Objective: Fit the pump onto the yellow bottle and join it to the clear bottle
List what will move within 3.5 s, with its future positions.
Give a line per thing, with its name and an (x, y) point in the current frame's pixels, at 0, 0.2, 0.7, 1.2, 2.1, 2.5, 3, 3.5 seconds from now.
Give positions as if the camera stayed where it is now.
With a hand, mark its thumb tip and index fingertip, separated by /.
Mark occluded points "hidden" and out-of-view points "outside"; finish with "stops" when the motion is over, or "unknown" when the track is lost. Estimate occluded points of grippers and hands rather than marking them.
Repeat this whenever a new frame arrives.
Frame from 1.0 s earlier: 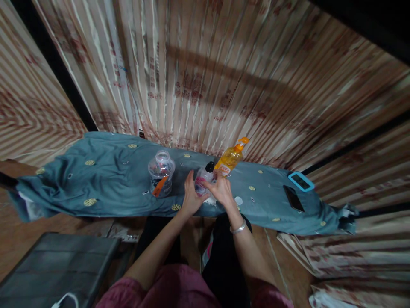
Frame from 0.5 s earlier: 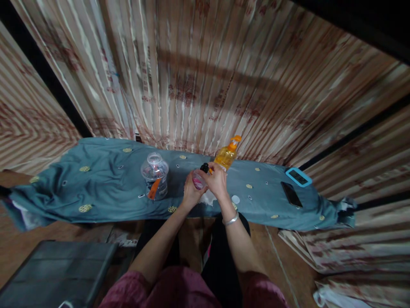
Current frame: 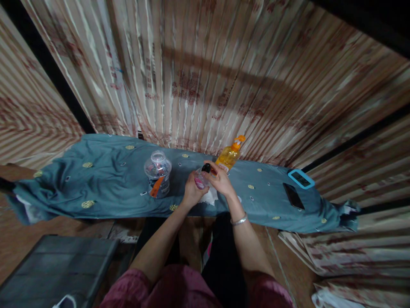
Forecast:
black bottle cap: (206, 169) (207, 168) (207, 168) (208, 166) (209, 167) (209, 166) (209, 167) (230, 174)
right hand: (195, 169)/(200, 164) (196, 171)/(207, 168) (198, 171)/(204, 167) (197, 164)/(203, 163) (200, 168)/(206, 166) (198, 170)/(200, 164) (197, 168)/(206, 166) (217, 172)/(221, 168)

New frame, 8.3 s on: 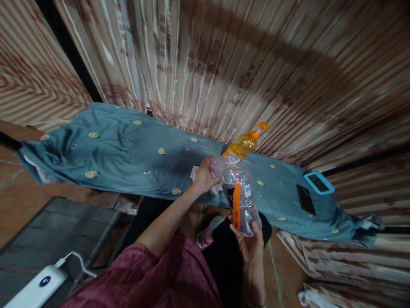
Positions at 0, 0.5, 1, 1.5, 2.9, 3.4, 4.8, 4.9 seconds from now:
large clear bottle with orange label: (240, 199) (244, 202) (245, 204) (248, 207) (248, 208) (247, 214) stops
right hand: (248, 216)/(246, 212) (251, 218)/(248, 213) (254, 221)/(251, 215) (262, 227)/(255, 219) (263, 234)/(257, 225) (254, 243)/(260, 222) (260, 244)/(257, 228) (261, 244)/(257, 228)

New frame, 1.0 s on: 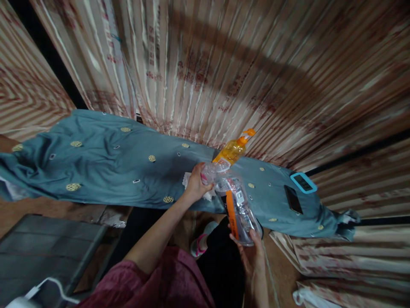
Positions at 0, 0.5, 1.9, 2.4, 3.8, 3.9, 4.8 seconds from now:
large clear bottle with orange label: (238, 209) (240, 211) (241, 213) (240, 218) (242, 219) (242, 219) (245, 220)
left hand: (213, 185)/(206, 165) (216, 186)/(206, 160) (216, 173)/(212, 164) stops
right hand: (247, 225)/(244, 220) (255, 231)/(248, 223) (255, 238)/(250, 229) (247, 248)/(253, 226) (253, 248)/(249, 232) (254, 249)/(250, 232) (258, 249)/(249, 232)

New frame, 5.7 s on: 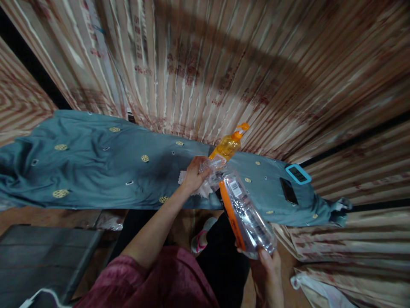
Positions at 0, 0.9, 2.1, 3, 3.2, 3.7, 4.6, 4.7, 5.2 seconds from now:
right hand: (257, 241)/(254, 222) (260, 244)/(255, 231) (260, 244)/(257, 227) (260, 242)/(256, 228) (254, 243)/(257, 227) (250, 244)/(262, 225) stops

